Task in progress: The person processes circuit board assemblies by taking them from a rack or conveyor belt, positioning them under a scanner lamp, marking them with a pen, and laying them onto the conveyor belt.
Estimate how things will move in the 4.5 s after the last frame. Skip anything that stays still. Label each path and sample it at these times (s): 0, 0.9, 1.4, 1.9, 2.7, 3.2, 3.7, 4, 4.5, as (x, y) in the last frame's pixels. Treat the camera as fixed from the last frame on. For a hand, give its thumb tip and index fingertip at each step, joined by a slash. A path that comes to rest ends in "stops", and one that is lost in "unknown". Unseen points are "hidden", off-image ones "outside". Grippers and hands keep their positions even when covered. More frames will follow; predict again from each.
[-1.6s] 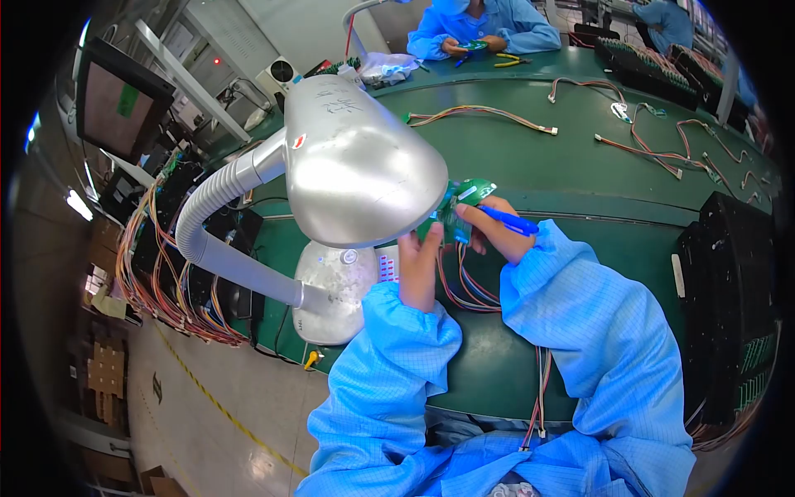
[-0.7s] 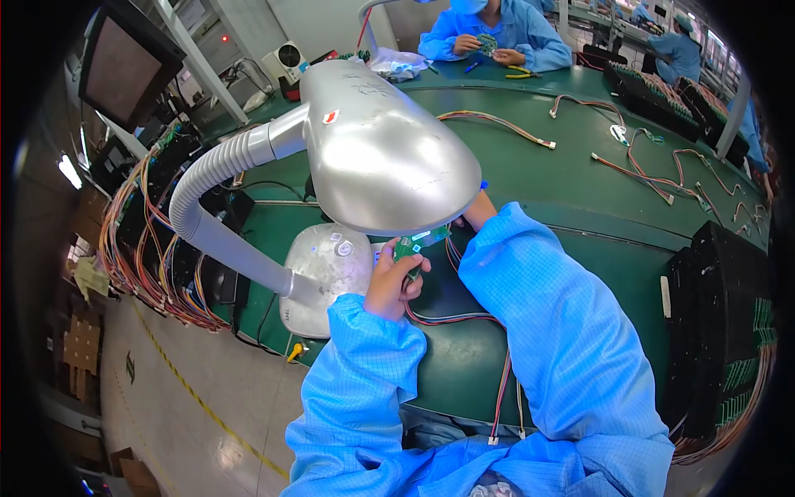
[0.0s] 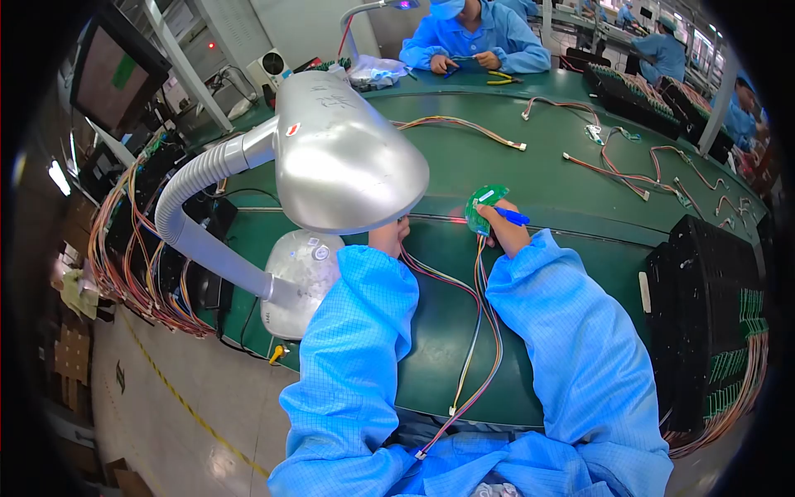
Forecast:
blue marker pen: (512, 216) (510, 218) (512, 218) (509, 224) (504, 233) (483, 263) (521, 256) (533, 258) (530, 211)
green circuit board with wires: hidden hidden hidden (417, 225) (434, 229) (434, 217) (437, 201) (449, 193) (436, 169)
green circuit board with wires: (483, 207) (479, 208) (477, 207) (457, 210) (454, 208) (452, 202) (449, 187) (466, 193) (452, 171)
left hand: (400, 197)/(400, 194) (410, 190)/(406, 186) (413, 194)/(413, 194) (430, 202)/(436, 197) (438, 208)/(449, 198) (426, 198)/(433, 193) (417, 192)/(432, 194) (439, 200)/(457, 204) (426, 176)/(435, 175)
right hand: (480, 207)/(479, 213) (478, 207)/(477, 215) (479, 206)/(476, 214) (468, 204)/(462, 205) (455, 222)/(454, 215) (437, 251)/(430, 244) (470, 221)/(469, 227) (478, 220)/(473, 230) (496, 203)/(495, 210)

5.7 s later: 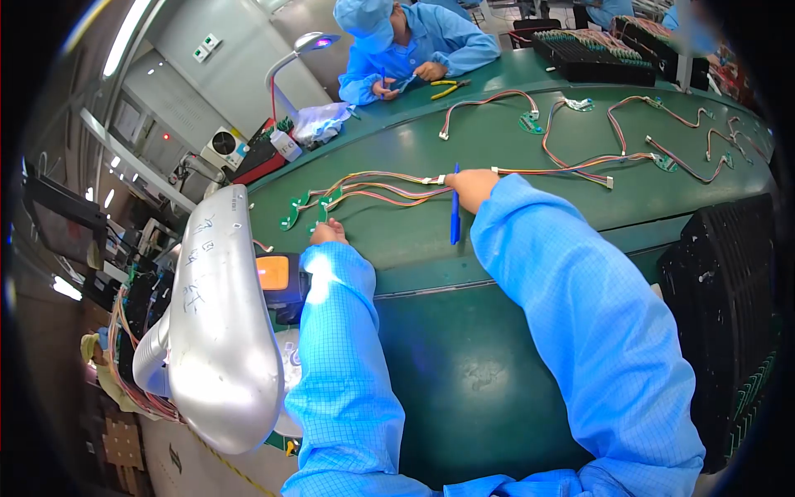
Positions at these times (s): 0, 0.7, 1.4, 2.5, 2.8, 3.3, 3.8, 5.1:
blue marker pen: (456, 211) (448, 230) hidden hidden hidden hidden hidden hidden
green circuit board with wires: (323, 211) (294, 235) stops
green circuit board with wires: (334, 199) (297, 223) stops
green circuit board with wires: hidden hidden hidden (331, 317) (331, 317) (331, 317) (412, 234) (403, 349)
left hand: (328, 231)/(324, 237) (400, 275)/(379, 256) (407, 316)/(393, 295) (409, 316)/(396, 296) (409, 317)/(396, 296) (413, 311)/(404, 291) (426, 230)/(417, 220) (404, 321)/(410, 315)
right hand: (460, 190)/(455, 188) (435, 195)/(441, 192) unknown

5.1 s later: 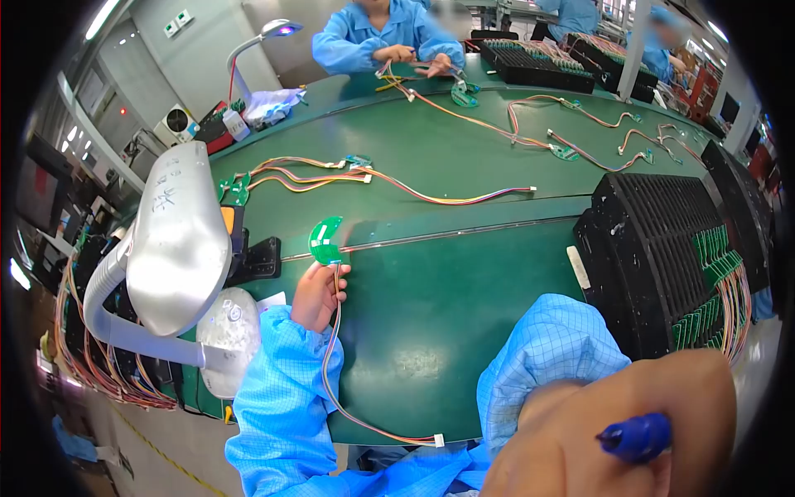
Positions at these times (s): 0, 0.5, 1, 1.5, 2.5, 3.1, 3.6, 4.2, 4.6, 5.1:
blue marker pen: (636, 437) (437, 148) (367, 151) (364, 208) (354, 284) (359, 238) (370, 242) (384, 245) (393, 248) (404, 247)
green circuit board with wires: (325, 240) (271, 264) (248, 283) (227, 302) (207, 325) (198, 316) (236, 335) (226, 311) (247, 289) (266, 282)
green circuit board with wires: (358, 162) (358, 162) (348, 166) (339, 199) (315, 309) (318, 272) (329, 259) (338, 248) (335, 259) (343, 258)
left hand: (331, 265)/(336, 261) (307, 268)/(319, 271) (300, 265)/(311, 267) (290, 268)/(303, 261) (308, 287)/(318, 288) (286, 286)/(296, 282) (318, 303)/(332, 317) (288, 277)/(302, 290) (278, 253)/(291, 265) (287, 247)/(298, 258)
right hand: (670, 481)/(644, 475) (382, 104)/(391, 97) (359, 156)/(358, 159) (309, 219)/(300, 234) (315, 289)/(330, 299) (326, 265)/(331, 269) (295, 225)/(299, 228) (318, 214)/(322, 212) (349, 250)/(350, 249) (359, 252)/(358, 250)

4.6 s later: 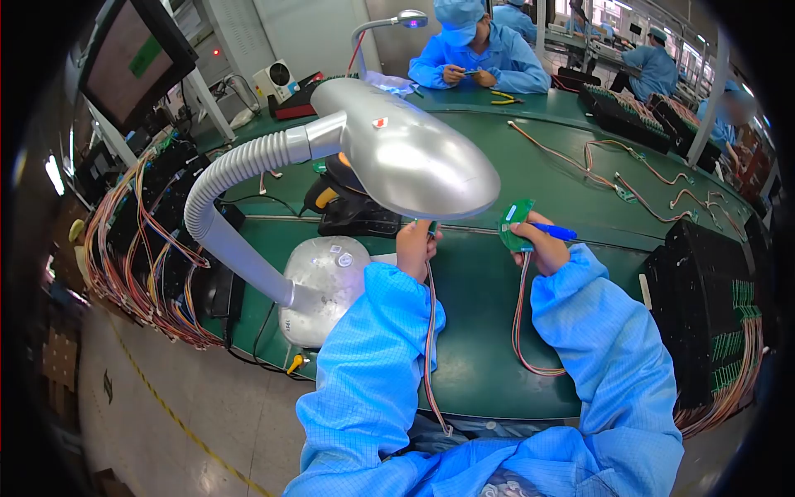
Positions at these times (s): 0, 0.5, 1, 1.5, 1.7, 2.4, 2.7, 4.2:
blue marker pen: (553, 231) (557, 233) (540, 236) (529, 229) (533, 232) (552, 183) (544, 194) (617, 158)
green circuit board with wires: (431, 227) (440, 229) (476, 224) (460, 164) (454, 146) (436, 109) (450, 118) (404, 136)
green circuit board with wires: (515, 225) (524, 226) (507, 203) (477, 166) (469, 156) (442, 120) (448, 124) (429, 147)
left hand: (431, 211)/(437, 227) (438, 210)/(442, 223) (476, 231)/(484, 227) (457, 199)/(464, 195) (458, 171)/(461, 167) (433, 126)/(433, 135) (438, 135)/(437, 140) (514, 221)/(512, 207)
right hand: (516, 224)/(510, 224) (521, 228)/(515, 228) (505, 214)/(504, 221) (496, 221)/(485, 232) (500, 228)/(490, 240) (540, 172)/(544, 176) (544, 181)/(546, 180) (616, 135)/(623, 130)

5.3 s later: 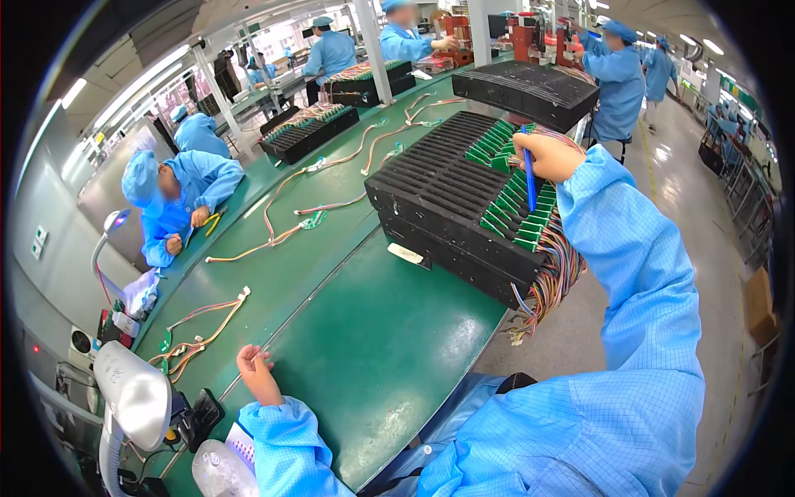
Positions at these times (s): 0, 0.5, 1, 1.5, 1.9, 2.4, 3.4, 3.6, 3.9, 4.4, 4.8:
blue marker pen: (530, 178) (524, 168) (526, 138) (727, 92) hidden hidden (256, 380) (257, 378) (260, 386) (263, 394) (263, 395)
bunch of wired green circuit boards: (507, 154) (498, 152) (484, 131) (580, 15) outside (673, 16) (229, 403) (237, 406) (238, 408) (229, 411) (231, 410)
left hand: (256, 354)/(250, 345) (259, 353)/(254, 345) (262, 352)/(258, 345) (269, 351)/(269, 346) (273, 355)/(272, 350) (274, 356)/(274, 351) (212, 403)/(210, 394) (216, 402)/(210, 396) (221, 403)/(209, 396) (215, 403)/(215, 390) (221, 402)/(225, 389)
right hand: (528, 165)/(525, 156) (520, 157)/(518, 148) (516, 121)/(519, 113) (667, 36)/(679, 47) unknown

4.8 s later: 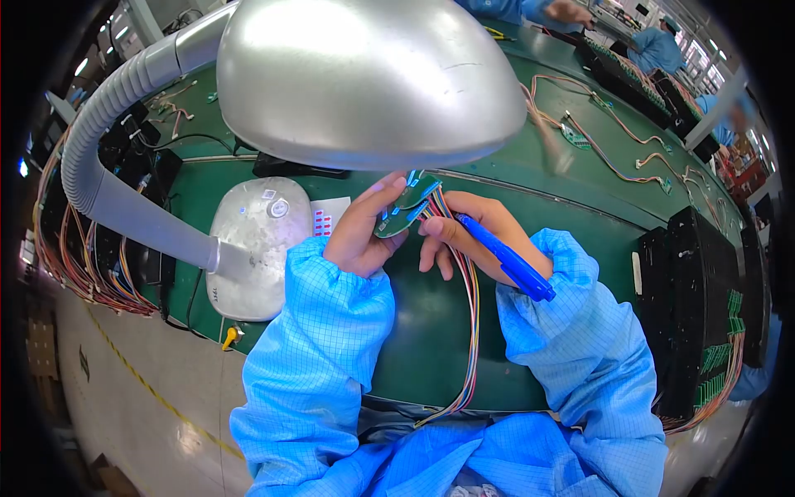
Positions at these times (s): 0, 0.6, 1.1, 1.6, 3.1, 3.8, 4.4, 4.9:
blue marker pen: (506, 257) (495, 254) (454, 261) (516, 133) (601, 109) (555, 197) (462, 176) (480, 152)
bunch of wired green circuit boards: (407, 205) (402, 203) (412, 180) (384, 183) (405, 185) (416, 180) (409, 178) (433, 151)
pair of wired green circuit boards: hidden hidden (470, 81) (470, 81) (560, 144) (498, 151) (534, 159) (534, 159)
left hand: (397, 181)/(411, 170) (378, 167)/(401, 167) (401, 181)/(412, 175) (371, 175)/(373, 168) (402, 187)/(407, 172) (414, 191)/(413, 173) (400, 187)/(409, 170) (385, 174)/(391, 160)
right hand: (431, 224)/(421, 230) (434, 211)/(425, 221) (434, 228)/(442, 220) (509, 126)/(526, 113) (606, 105)/(613, 93) (531, 185)/(544, 177) (420, 171)/(423, 164) (443, 138)/(439, 125)

